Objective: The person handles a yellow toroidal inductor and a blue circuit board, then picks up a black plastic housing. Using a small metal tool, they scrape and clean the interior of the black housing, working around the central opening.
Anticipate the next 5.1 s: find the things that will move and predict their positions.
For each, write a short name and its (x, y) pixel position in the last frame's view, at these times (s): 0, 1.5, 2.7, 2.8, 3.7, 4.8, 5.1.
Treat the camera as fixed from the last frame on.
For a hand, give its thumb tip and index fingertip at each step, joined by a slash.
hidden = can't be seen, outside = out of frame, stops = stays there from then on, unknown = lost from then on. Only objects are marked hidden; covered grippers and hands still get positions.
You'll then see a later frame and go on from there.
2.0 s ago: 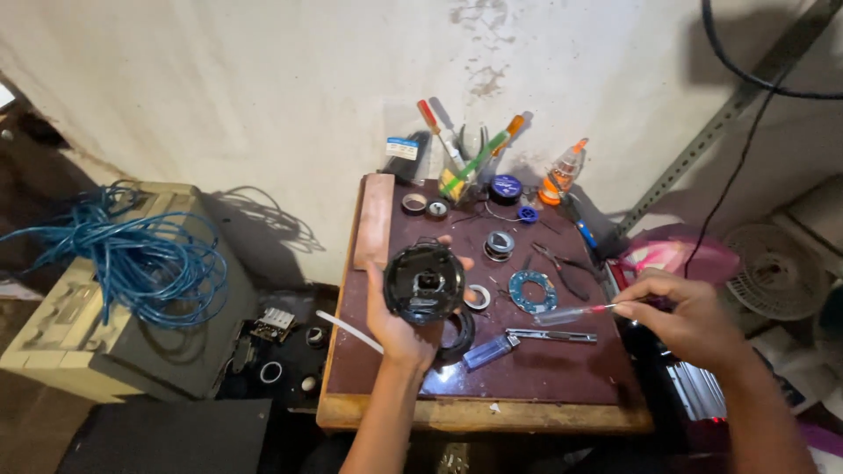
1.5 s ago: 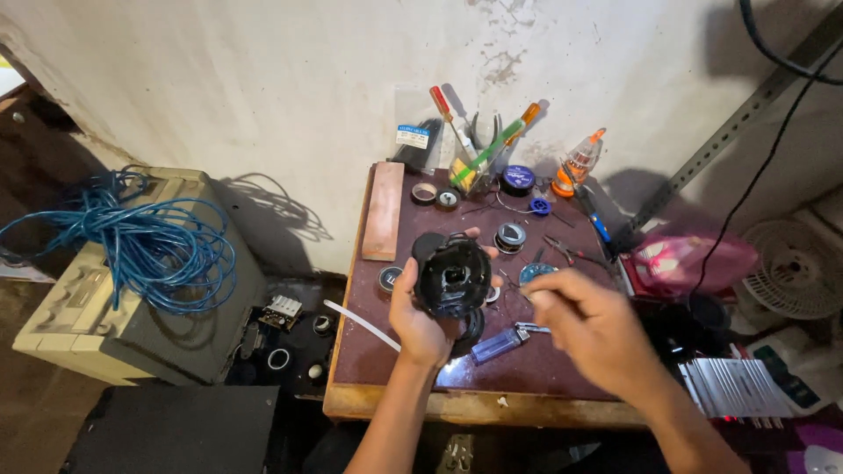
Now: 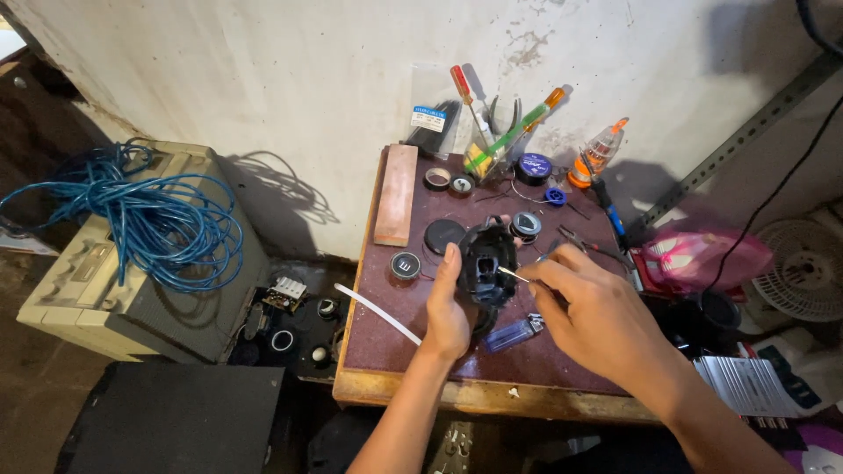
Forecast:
round black plastic housing: (486, 267) (490, 278) (497, 293) (497, 294) (498, 285) (481, 282) (489, 283)
small red-handled screwdriver: (519, 276) (504, 302) (511, 309) (510, 312) (513, 326) (496, 319) (499, 324)
left hand: (457, 243)/(489, 221) (453, 241)/(520, 250) (483, 250)/(507, 262) (483, 248)/(514, 265) (467, 259)/(529, 252) (451, 267)/(501, 243) (458, 269)/(512, 249)
right hand: (537, 290)/(524, 283) (523, 310)/(515, 302) (534, 307)/(546, 326) (533, 306)/(548, 331) (527, 340)/(521, 338) (505, 330)/(508, 338) (509, 335)/(515, 349)

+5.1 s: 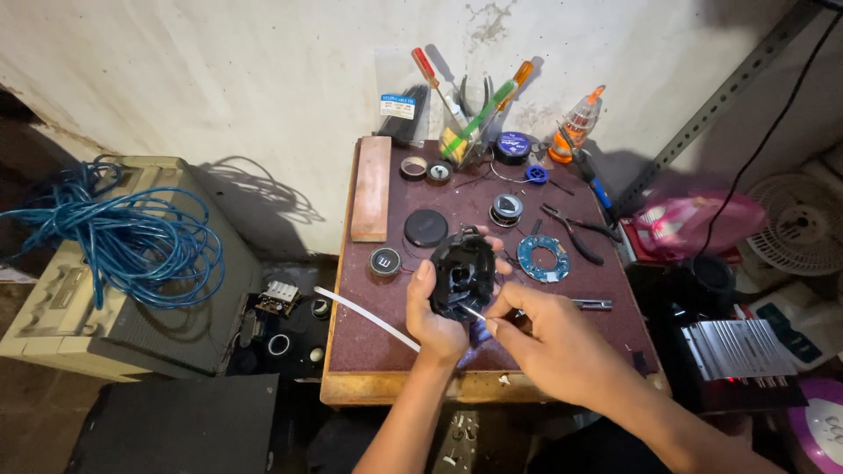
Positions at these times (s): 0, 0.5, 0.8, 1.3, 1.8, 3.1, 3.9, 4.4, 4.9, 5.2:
round black plastic housing: (462, 275) (449, 275) (446, 275) (452, 276) (445, 275) (442, 271) (445, 272) (438, 274) (447, 273) (446, 274)
small red-handled screwdriver: (479, 315) (465, 314) (462, 313) (464, 316) (460, 311) (456, 305) (458, 311) (453, 310) (459, 316) (460, 315)
left hand: (428, 263)/(485, 237) (411, 271)/(464, 235) (408, 269)/(462, 233) (419, 270)/(474, 236) (408, 274)/(456, 236) (405, 267)/(453, 231) (407, 271)/(461, 229) (404, 274)/(450, 231) (409, 272)/(462, 231) (408, 273)/(461, 231)
right hand: (491, 324)/(497, 338) (478, 327)/(479, 332) (478, 326)/(475, 333) (478, 330)/(480, 335) (476, 328)/(471, 326) (468, 320)/(463, 317) (472, 322)/(474, 323) (469, 325)/(477, 333) stops

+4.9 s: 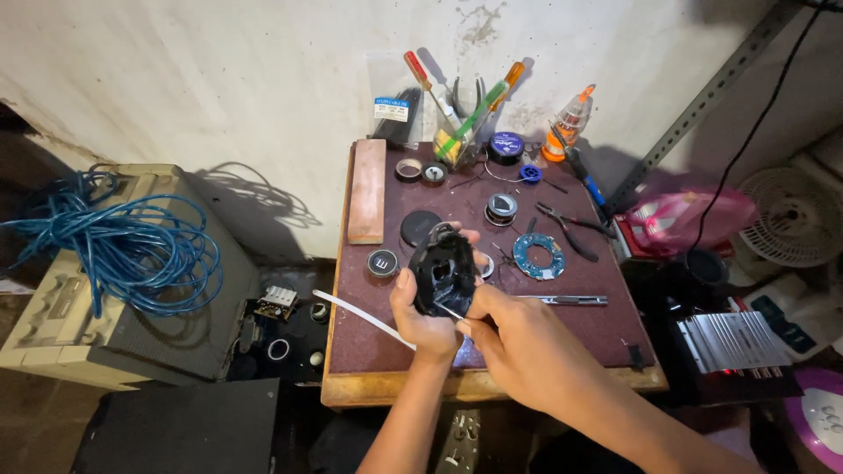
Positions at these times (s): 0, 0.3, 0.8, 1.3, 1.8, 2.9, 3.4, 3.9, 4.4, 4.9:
small red-handled screwdriver: (456, 315) (456, 314) (452, 311) (459, 314) (452, 313) (453, 311) (458, 312) (451, 310) (465, 300) (484, 308)
left hand: (405, 272)/(457, 231) (404, 273)/(456, 230) (401, 276)/(445, 232) (408, 275)/(459, 232) (402, 275)/(448, 232) (410, 272)/(456, 231) (405, 270)/(458, 230) (405, 278)/(448, 232) (404, 273)/(444, 226) (425, 274)/(458, 224)
right hand: (469, 326)/(472, 332) (469, 325)/(477, 331) (466, 326)/(480, 333) (475, 326)/(480, 332) (469, 325)/(478, 330) (467, 325)/(480, 334) (468, 324)/(480, 333) (462, 323)/(473, 335) (476, 315)/(494, 326) (458, 295)/(456, 302)

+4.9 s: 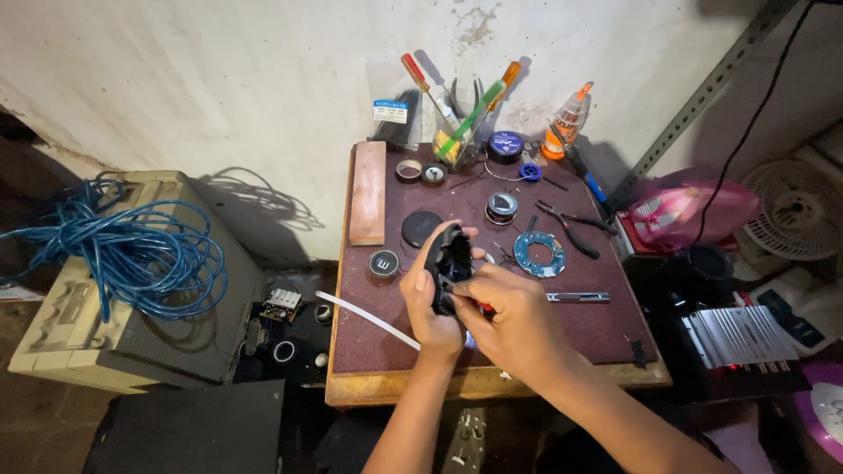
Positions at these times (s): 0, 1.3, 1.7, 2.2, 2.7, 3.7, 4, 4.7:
small red-handled screwdriver: (485, 307) (503, 292) (501, 293) (493, 294) (504, 298) (503, 295) (507, 295) (509, 292)
left hand: (425, 274)/(457, 224) (428, 270)/(463, 225) (435, 268)/(471, 226) (436, 261)/(466, 222) (441, 262)/(473, 225) (444, 248)/(468, 221) (436, 246)/(466, 222) (439, 267)/(472, 229)
right hand: (458, 294)/(456, 301) (467, 294)/(462, 292) (460, 291)/(458, 286) (457, 289)/(456, 284) (472, 287)/(471, 288) (467, 285)/(463, 286) (465, 282)/(466, 287) (459, 292)/(466, 280)

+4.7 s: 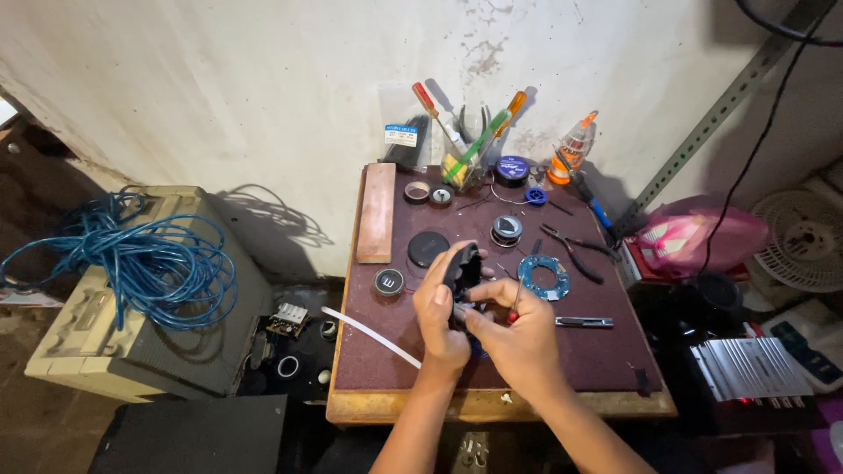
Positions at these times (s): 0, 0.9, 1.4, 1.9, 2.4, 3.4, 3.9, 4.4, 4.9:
round black plastic housing: (461, 279) (454, 284) (464, 285) (445, 285) (419, 280) (451, 272) (441, 276) (447, 277) (449, 282)
small red-handled screwdriver: (512, 313) (510, 318) (510, 318) (514, 322) (571, 339) (542, 316) (549, 329) (520, 322) (460, 317)
left hand: (443, 286)/(476, 250) (433, 294)/(463, 248) (447, 301)/(481, 254) (403, 282)/(455, 245) (374, 268)/(439, 236) (405, 255)/(463, 229) (396, 259)/(457, 232) (406, 259)/(463, 235) (409, 263)/(465, 243)
right hand: (463, 312)/(470, 300) (462, 315)/(463, 301) (466, 320)/(465, 326) (465, 314)/(469, 317) (514, 359)/(518, 363) (528, 273)/(501, 292) (550, 320)/(535, 332) (528, 327)/(514, 308) (472, 338)/(470, 322)

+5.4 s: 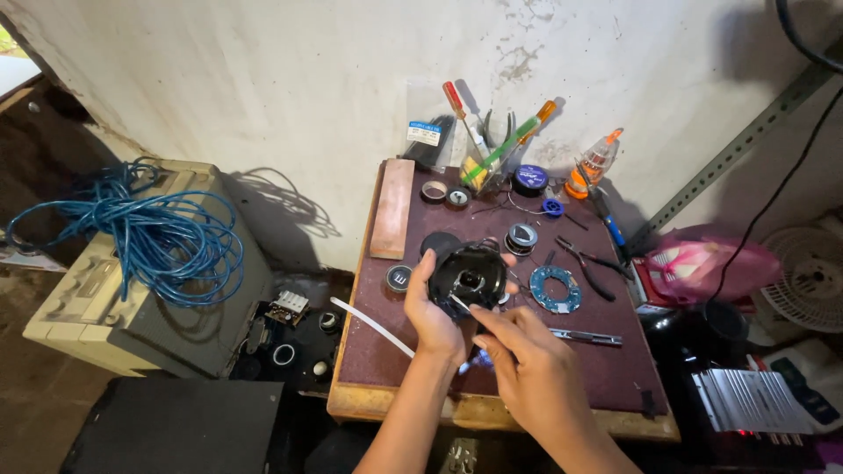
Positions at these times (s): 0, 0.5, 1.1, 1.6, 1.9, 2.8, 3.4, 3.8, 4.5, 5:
right hand: (482, 338)/(474, 308) (487, 335)/(466, 302) (477, 334)/(458, 302) (482, 334)/(461, 303) stops

